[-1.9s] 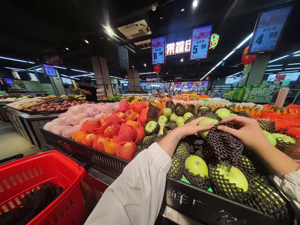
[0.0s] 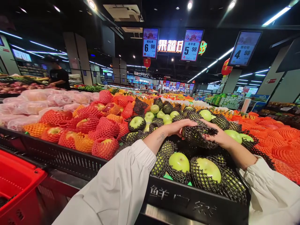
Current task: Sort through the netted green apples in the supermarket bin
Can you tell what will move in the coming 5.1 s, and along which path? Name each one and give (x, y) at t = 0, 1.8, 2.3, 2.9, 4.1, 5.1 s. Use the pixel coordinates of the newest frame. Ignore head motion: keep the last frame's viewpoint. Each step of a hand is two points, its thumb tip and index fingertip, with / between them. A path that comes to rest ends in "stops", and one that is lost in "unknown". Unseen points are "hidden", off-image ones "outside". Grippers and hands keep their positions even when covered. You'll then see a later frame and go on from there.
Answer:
green apple: (197, 133) (210, 118) (210, 118) (212, 116) (214, 114) (196, 122)
black foam net sleeve: (200, 134) (208, 119) (205, 120) (206, 118) (203, 115) (195, 121)
right hand: (199, 136)/(193, 124) (212, 117)/(211, 114) (216, 118)/(215, 114) (212, 119)/(213, 117) (215, 116)/(216, 112) (199, 128)/(196, 122)

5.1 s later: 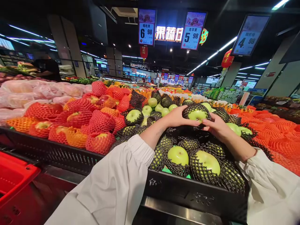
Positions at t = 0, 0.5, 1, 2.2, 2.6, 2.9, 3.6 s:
green apple: (197, 115) (169, 103) (184, 115) hidden hidden hidden hidden
black foam net sleeve: (195, 114) (169, 107) (183, 119) hidden hidden hidden hidden
black foam net sleeve: hidden hidden hidden (192, 121) (194, 118) (200, 113) (197, 114)
left hand: (200, 125)/(196, 113) (174, 101)/(159, 100) (187, 112)/(178, 110) (194, 113)/(195, 104) (191, 107)/(190, 103) (195, 113)/(192, 106) (196, 110)/(187, 112)
right hand: (200, 121)/(196, 115) (225, 102)/(218, 102) (226, 102)/(219, 101) (195, 125)/(194, 113) (205, 112)/(211, 112) (205, 112)/(212, 107) (212, 111)/(219, 114)

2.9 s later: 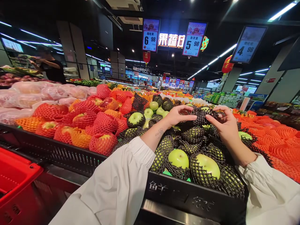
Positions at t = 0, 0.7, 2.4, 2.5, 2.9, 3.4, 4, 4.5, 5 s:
black foam net sleeve: (200, 117) (198, 118) (219, 118) (217, 118) (216, 117) (213, 120) (231, 176) (239, 159) (255, 167)
green apple: hidden hidden hidden hidden hidden (166, 84) (199, 134) (203, 146) (230, 164)
left hand: (196, 117)/(193, 111) (196, 115)/(187, 116) (159, 112)/(156, 103) (159, 113)/(156, 103) (159, 107)/(157, 100) (163, 76)/(164, 80) (205, 135)/(188, 131) (205, 146)/(193, 137) (276, 204)/(226, 150)
right hand: (205, 116)/(212, 112) (212, 116)/(218, 119) (230, 108)/(229, 113) (229, 108)/(228, 113) (227, 107)/(224, 111) (223, 112)/(216, 108) (234, 172)/(210, 161) (216, 141)/(213, 137) (219, 137)/(216, 138)

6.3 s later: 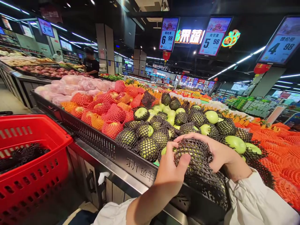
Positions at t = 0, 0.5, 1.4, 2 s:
black foam net sleeve: (198, 162) (194, 154) (197, 150) (205, 166)
green apple: (191, 156) (190, 150) (196, 149) (200, 161)
left hand: (188, 149)/(182, 148) (186, 150)/(179, 155) (176, 151)/(176, 135) (203, 184)/(195, 146)
right hand: (207, 176)/(180, 141) (212, 175)/(182, 131) (215, 162)/(185, 132) (223, 168)/(186, 141)

